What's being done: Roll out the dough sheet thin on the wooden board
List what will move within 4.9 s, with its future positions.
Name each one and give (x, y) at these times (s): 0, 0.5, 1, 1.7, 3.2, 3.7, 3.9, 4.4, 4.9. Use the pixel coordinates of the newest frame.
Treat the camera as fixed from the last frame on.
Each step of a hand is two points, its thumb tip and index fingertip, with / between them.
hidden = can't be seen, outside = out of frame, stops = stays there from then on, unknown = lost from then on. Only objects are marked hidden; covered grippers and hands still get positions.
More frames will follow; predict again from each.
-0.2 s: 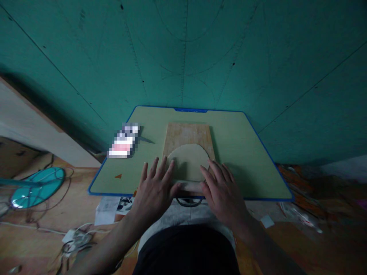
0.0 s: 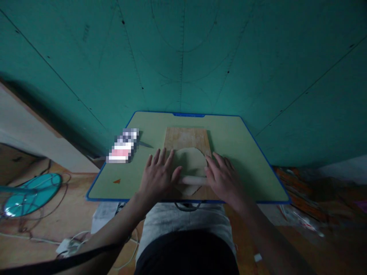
wooden rolling pin: (191, 180) (191, 170) (191, 166) (187, 151) (186, 152) (192, 162) (191, 161) (177, 158) (192, 164)
left hand: (180, 168)/(175, 152) (175, 142)/(173, 141) (183, 163)/(181, 159) (176, 134)/(175, 135) (183, 140)/(178, 138) (188, 177)/(192, 160) (189, 181)/(194, 161) (171, 171)/(179, 153) (203, 189)/(208, 170)
right hand: (208, 167)/(205, 157) (207, 153)/(203, 149) (203, 154)/(201, 148) (199, 130)/(196, 131) (195, 142)/(194, 136) (197, 146)/(196, 135) (192, 144)/(189, 134) (173, 134)/(170, 129) (196, 144)/(190, 136)

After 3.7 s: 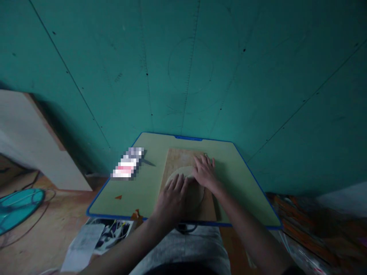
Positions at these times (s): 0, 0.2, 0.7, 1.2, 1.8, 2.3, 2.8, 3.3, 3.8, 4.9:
wooden rolling pin: (190, 182) (189, 181) (176, 177) (190, 183) (173, 179) (187, 182) (192, 183) (197, 176) (190, 184) (188, 181)
left hand: (186, 197)/(190, 179) (186, 200)/(192, 181) (170, 190)/(178, 172) (199, 210)/(205, 190) (171, 188)/(170, 175) (186, 198)/(183, 179) (183, 169)/(183, 163) (194, 152)/(191, 152) (181, 167)/(183, 160) (181, 163)/(182, 157)
right hand: (195, 166)/(194, 156) (190, 164)/(188, 155) (174, 154)/(171, 149) (194, 164)/(189, 157) (171, 153)/(169, 150) (199, 174)/(196, 167) (200, 191)/(198, 177) (206, 174)/(204, 168) (194, 195)/(195, 178) (190, 191)/(192, 176)

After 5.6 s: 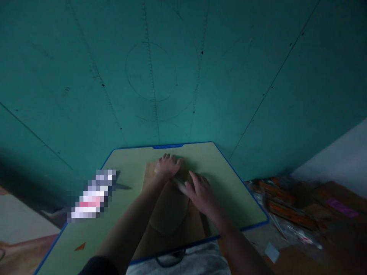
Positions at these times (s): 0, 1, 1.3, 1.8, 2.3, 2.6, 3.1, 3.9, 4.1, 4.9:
wooden rolling pin: (180, 186) (170, 202) (168, 196) (175, 202) (176, 205) (166, 194) (166, 191) (168, 182) (168, 181) (173, 211)
left hand: (180, 160)/(177, 159) (167, 210)/(163, 192) (167, 208)/(164, 192) (179, 225)/(172, 200) (181, 228)/(175, 200) (167, 193)/(159, 178) (162, 185)/(154, 177) (162, 165)/(157, 167) (160, 162)/(156, 165) (169, 237)/(166, 212)
right hand: (188, 183)/(187, 173) (177, 180)/(172, 169) (167, 169)/(162, 163) (183, 185)/(178, 176) (183, 186)/(181, 176) (170, 166)/(169, 160) (175, 164)/(172, 160) (178, 160)/(176, 159) (179, 158)/(178, 157) (190, 218)/(187, 196)

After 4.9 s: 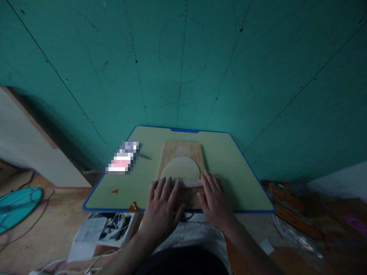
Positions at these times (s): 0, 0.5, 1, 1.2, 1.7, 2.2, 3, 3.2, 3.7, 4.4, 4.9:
wooden rolling pin: (185, 183) (180, 179) (183, 182) (181, 176) (180, 171) (179, 172) (181, 177) (180, 170) (180, 163) (181, 165) (181, 166)
left hand: (181, 202)/(180, 182) (176, 191)/(174, 175) (174, 191)/(173, 175) (177, 180)/(174, 167) (179, 168)/(176, 159) (177, 179)/(175, 166) (183, 190)/(177, 171) (182, 168)/(176, 157) (178, 156)/(177, 155) (179, 161)/(176, 162) (179, 163)/(175, 165)
right hand: (199, 192)/(199, 174) (193, 175)/(194, 160) (193, 191)/(195, 169) (191, 184)/(194, 167) (189, 170)/(192, 160) (189, 173)/(191, 164) (188, 182)/(187, 168) (186, 164)/(185, 159) (185, 153)/(185, 154) (186, 159)/(186, 161) (186, 162)/(186, 162)

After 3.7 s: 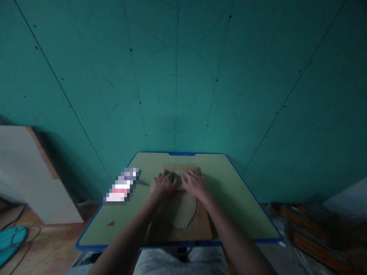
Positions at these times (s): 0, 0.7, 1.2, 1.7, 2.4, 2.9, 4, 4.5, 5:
wooden rolling pin: (178, 188) (179, 190) (179, 191) (179, 185) (179, 183) (178, 196) (177, 201) (174, 206) (178, 204)
left hand: (175, 180)/(175, 179) (176, 186)/(174, 186) (177, 188)/(173, 190) (177, 177)/(174, 176) (175, 171)/(171, 172) (176, 196)/(173, 192) (176, 217)/(175, 199) unknown
right hand: (182, 176)/(183, 178) (183, 183)/(184, 184) (184, 186)/(184, 187) (184, 175)/(186, 173) (185, 172)/(185, 172) (182, 195)/(185, 183) (185, 205)/(185, 189) (185, 208)/(185, 192) (186, 208)/(186, 190)

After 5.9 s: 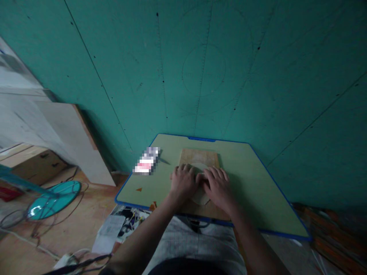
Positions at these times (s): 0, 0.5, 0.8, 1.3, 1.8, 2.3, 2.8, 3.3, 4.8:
wooden rolling pin: (198, 178) (199, 173) (198, 167) (198, 183) (197, 194) (197, 195) (186, 195) (182, 195) (176, 187)
left hand: (200, 174)/(195, 173) (201, 168)/(194, 169) (196, 162)/(193, 165) (198, 197)/(198, 181) (200, 219)/(204, 196) (194, 223)/(197, 196) (183, 223)/(189, 199) (182, 223)/(193, 205) (172, 205)/(175, 185)
right hand: (204, 181)/(202, 172) (203, 173)/(203, 164) (202, 163)/(201, 161) (209, 195)/(207, 180) (210, 196)/(207, 186) (204, 196)/(200, 182) (175, 176)/(174, 165) (173, 175)/(169, 167) (168, 168)/(164, 163)

